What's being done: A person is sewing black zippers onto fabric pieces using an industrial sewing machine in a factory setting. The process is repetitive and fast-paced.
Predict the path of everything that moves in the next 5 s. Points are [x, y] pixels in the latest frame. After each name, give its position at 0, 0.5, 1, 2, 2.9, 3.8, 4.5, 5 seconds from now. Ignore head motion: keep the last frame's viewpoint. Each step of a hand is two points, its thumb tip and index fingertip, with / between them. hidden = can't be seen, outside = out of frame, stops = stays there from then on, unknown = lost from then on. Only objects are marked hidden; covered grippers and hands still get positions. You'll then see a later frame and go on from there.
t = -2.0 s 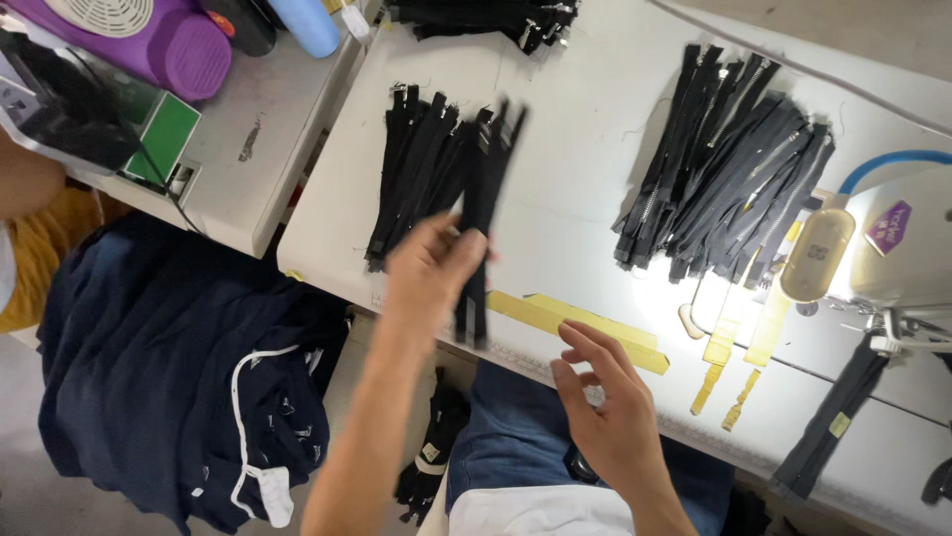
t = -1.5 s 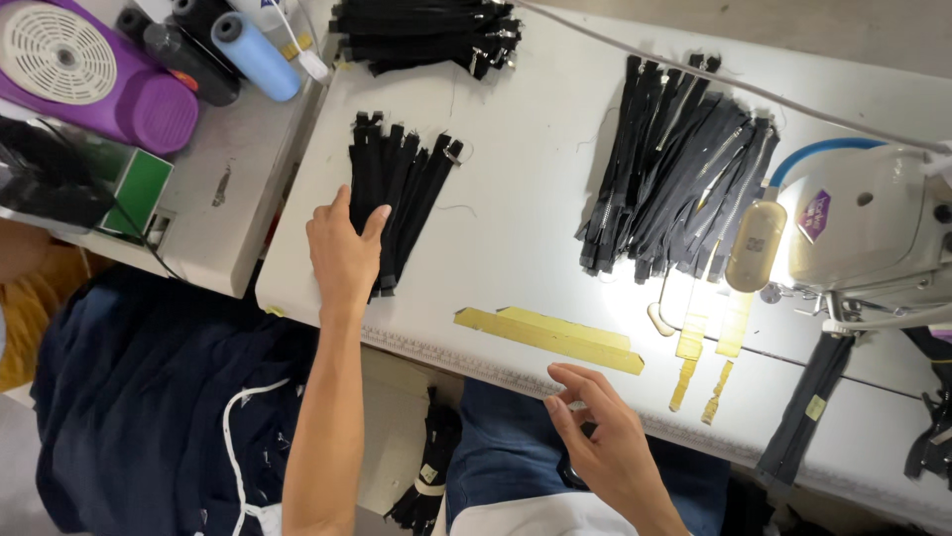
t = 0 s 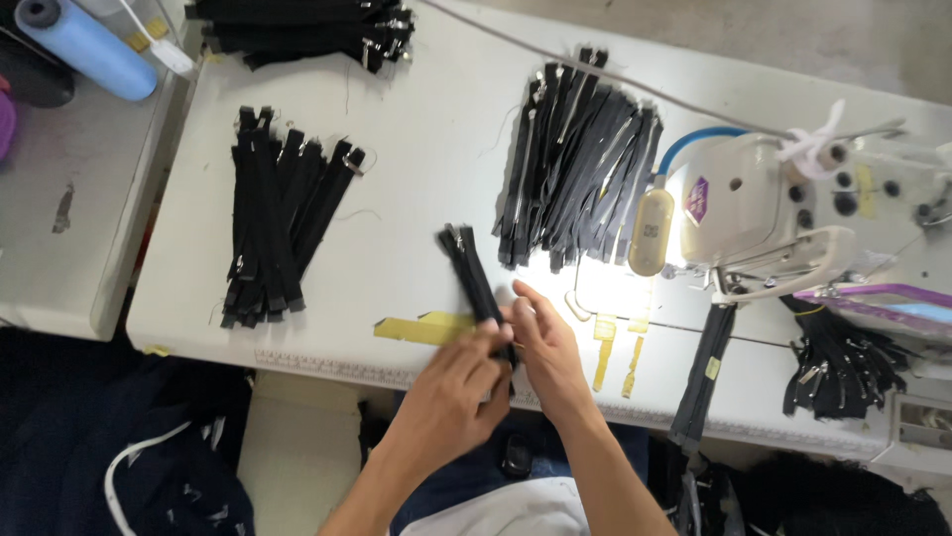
black zipper: [479, 290] [519, 408] [519, 380] [400, 282] [400, 282] [400, 282] [400, 282] hidden
black zipper: hidden [528, 158] [431, 280] [390, 268] [390, 268] [390, 268] [390, 268] hidden
bunch of black zippers: hidden hidden hidden hidden [510, 349] [532, 386] [442, 337] [399, 273]
left hand: [508, 381]/[501, 370] [537, 197]/[515, 181] [426, 289]/[444, 293] [544, 176]/[518, 171] [502, 305]/[486, 299] [541, 163]/[532, 193] [435, 406]/[439, 417] [488, 309]/[483, 303]
right hand: [519, 301]/[512, 283] [516, 400]/[520, 360] [526, 376]/[521, 352] [504, 367]/[501, 337] [511, 322]/[505, 318] [539, 363]/[528, 357] [430, 326]/[434, 309] [511, 327]/[517, 299]

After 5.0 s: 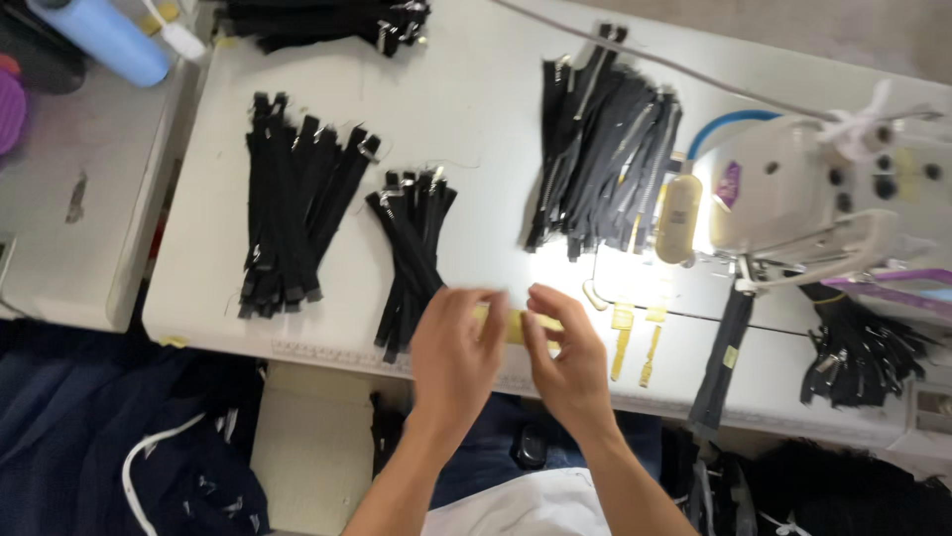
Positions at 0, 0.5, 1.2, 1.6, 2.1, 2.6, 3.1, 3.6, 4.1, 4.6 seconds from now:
black zipper: hidden [535, 237] [538, 337] [511, 303] [420, 272] hidden hidden hidden hidden hidden
black zipper: hidden hidden [557, 96] [449, 242] [460, 246] stops
black zipper: hidden hidden hidden [545, 181] [545, 181] [548, 186] [546, 279] [540, 289] [430, 265] [430, 265]
black zipper: [553, 127] [553, 127] [553, 127] [553, 127] [553, 127] [553, 127] [553, 127] [479, 168] hidden hidden
left hand: [505, 297]/[499, 291] [542, 274]/[523, 284] [548, 141]/[533, 127] [426, 263]/[434, 265] [386, 345]/[376, 325] [539, 247]/[520, 253] [516, 218]/[502, 223] [490, 187]/[477, 191] [408, 333]/[407, 302] [568, 211]/[533, 206]
right hand: [526, 315]/[531, 287] [546, 280]/[531, 274] [537, 339]/[538, 321] [517, 310]/[521, 282] [433, 324]/[441, 292] [550, 319]/[548, 302] [551, 306]/[545, 293] [549, 309]/[544, 288] [477, 331]/[478, 308] [524, 353]/[512, 343]

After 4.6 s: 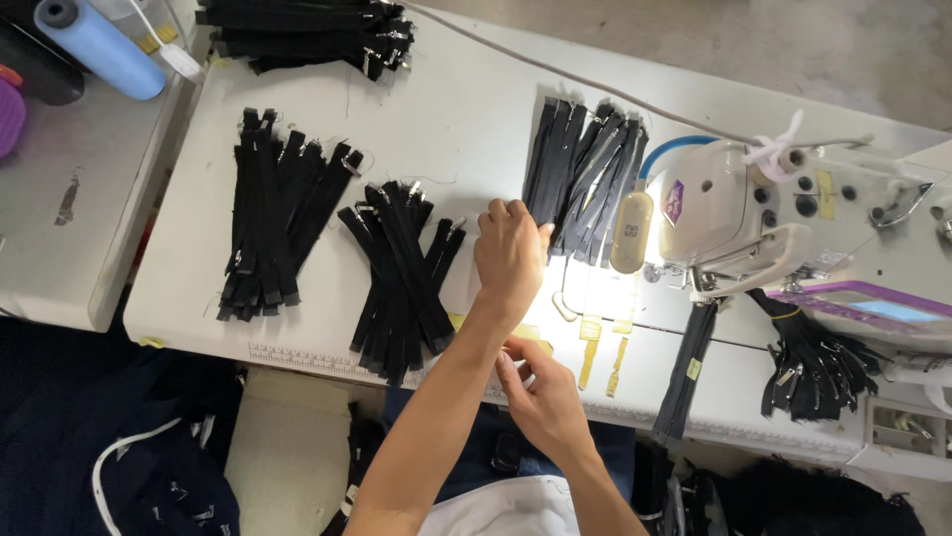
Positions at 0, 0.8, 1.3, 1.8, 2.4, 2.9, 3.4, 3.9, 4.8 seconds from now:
bunch of black zippers: [399, 280] [399, 280] [399, 280] [399, 280] [399, 280] [399, 280] [399, 280] [399, 280] [353, 183]
pair of black zippers: [550, 176] [505, 287] [410, 244] [386, 248] [386, 248] [386, 248] [386, 248] [386, 248] hidden
few black zippers: hidden hidden hidden hidden [536, 198] [522, 298] [524, 367] [558, 367] [555, 364]
black zipper with silver teeth: hidden hidden hidden hidden [583, 187] [566, 290] [541, 386] [581, 367] [590, 359]
left hand: [549, 225]/[516, 219] [473, 360]/[471, 346] [422, 321]/[407, 299] [546, 237]/[530, 217] [518, 241]/[516, 243] [514, 343]/[524, 316] [534, 366]/[511, 389] [464, 278]/[380, 242] [360, 217]/[324, 171]
right hand: [500, 357]/[490, 348] [509, 289]/[493, 281] [449, 289]/[463, 267] [544, 314]/[535, 302] [574, 234]/[578, 231] [585, 321]/[586, 318] [547, 429]/[546, 396] [569, 343]/[558, 349] [576, 343]/[567, 351]

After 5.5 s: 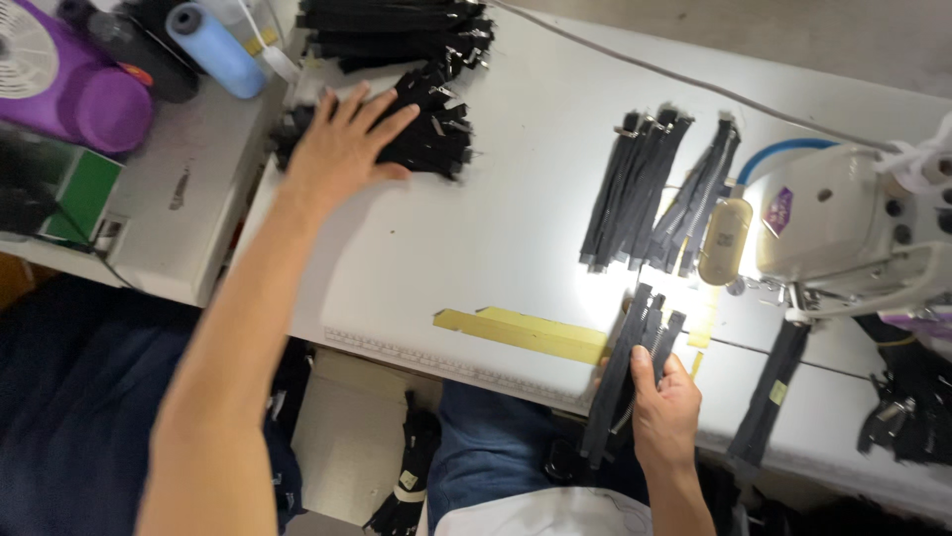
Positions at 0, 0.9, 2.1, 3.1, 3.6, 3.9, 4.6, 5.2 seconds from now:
pile of black zippers: [390, 134] [370, 125] stops
few black zippers: [619, 375] [595, 374] [513, 287] [433, 274] stops
black zipper with silver teeth: [654, 372] [632, 378] [550, 319] [646, 377] [563, 312] [500, 293] [503, 285] [503, 285]
black zipper: hidden [608, 179] [474, 268] [414, 265] stops
black zipper: hidden hidden hidden [625, 171] [501, 265] [486, 266] stops
few dark zippers: hidden hidden [629, 188] [629, 188] [629, 188] [629, 188] [593, 223] [562, 261]
left hand: [409, 177]/[413, 106] [606, 229]/[571, 215] [453, 329]/[452, 339] [600, 211]/[587, 213] [485, 337]/[477, 338] [488, 345]/[480, 325] [545, 330]/[535, 306] [564, 299]/[571, 266]
right hand: [639, 346]/[625, 355] [624, 372]/[632, 350] [523, 304]/[527, 294] [659, 359]/[671, 343] [571, 293]/[580, 273] [563, 320]/[571, 301] [569, 282]/[573, 274] [635, 249]/[633, 255]

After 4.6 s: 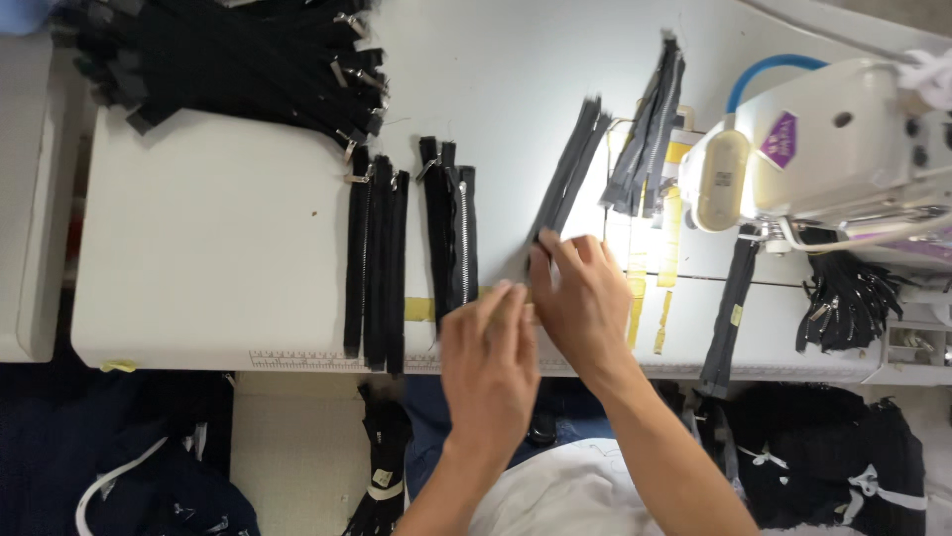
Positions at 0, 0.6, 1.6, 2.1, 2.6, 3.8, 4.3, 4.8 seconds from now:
few dark zippers: [565, 182] [533, 229] [534, 211] [511, 197] stops
dark gray zippers: [650, 127] [650, 127] [650, 127] [645, 156] [639, 185] [570, 264] [552, 277] [574, 271]
dark zippers with yellow label: [730, 313] [730, 313] [730, 313] [730, 313] [730, 313] [684, 348] [563, 283] [636, 276]
left hand: [532, 314]/[517, 289] [535, 269]/[540, 232] [540, 271]/[538, 234] [638, 242]/[629, 212] [633, 200]/[615, 193] [571, 309]/[557, 294] [563, 315]/[544, 292] [572, 315]/[553, 289]
right hand: [538, 249]/[540, 239] [602, 203]/[600, 209] unknown

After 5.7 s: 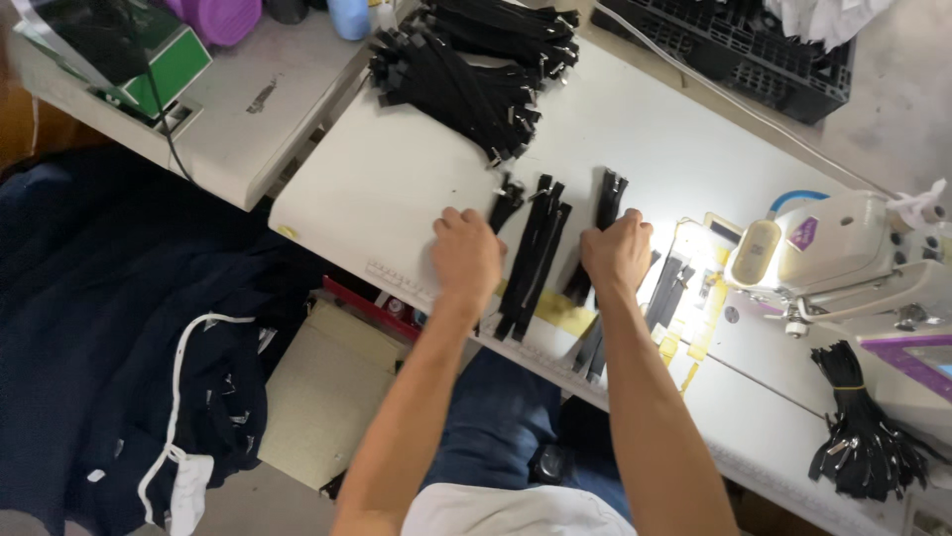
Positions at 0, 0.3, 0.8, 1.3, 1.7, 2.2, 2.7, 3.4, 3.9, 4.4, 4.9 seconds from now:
few black zippers: [491, 238] [490, 238] [426, 289] [417, 410] [459, 453] [451, 303] [495, 46] [495, 103] stops
few dark zippers: [598, 235] [607, 241] [519, 278] hidden hidden hidden hidden hidden hidden hidden hidden
dark gray zippers: [602, 335] [602, 335] [602, 335] [602, 335] [602, 335] [602, 335] [602, 335] [613, 306] [589, 308] [589, 311] [583, 317]
left hand: [498, 243]/[471, 229] [497, 243]/[484, 235] [439, 275]/[447, 267] [442, 378]/[441, 398] [490, 446]/[491, 462] [466, 303]/[452, 311] [486, 69]/[474, 46] [467, 141]/[505, 62] [474, 159]/[506, 82] [479, 155]/[502, 88] [477, 118]/[482, 85]
right hand: [596, 238]/[616, 229] [596, 246]/[608, 231] [515, 275]/[530, 264] [431, 465]/[435, 412] [547, 464]/[530, 420] [618, 425]/[601, 399] [618, 421]/[604, 387] [589, 308]/[632, 298] [596, 315]/[617, 303] stops

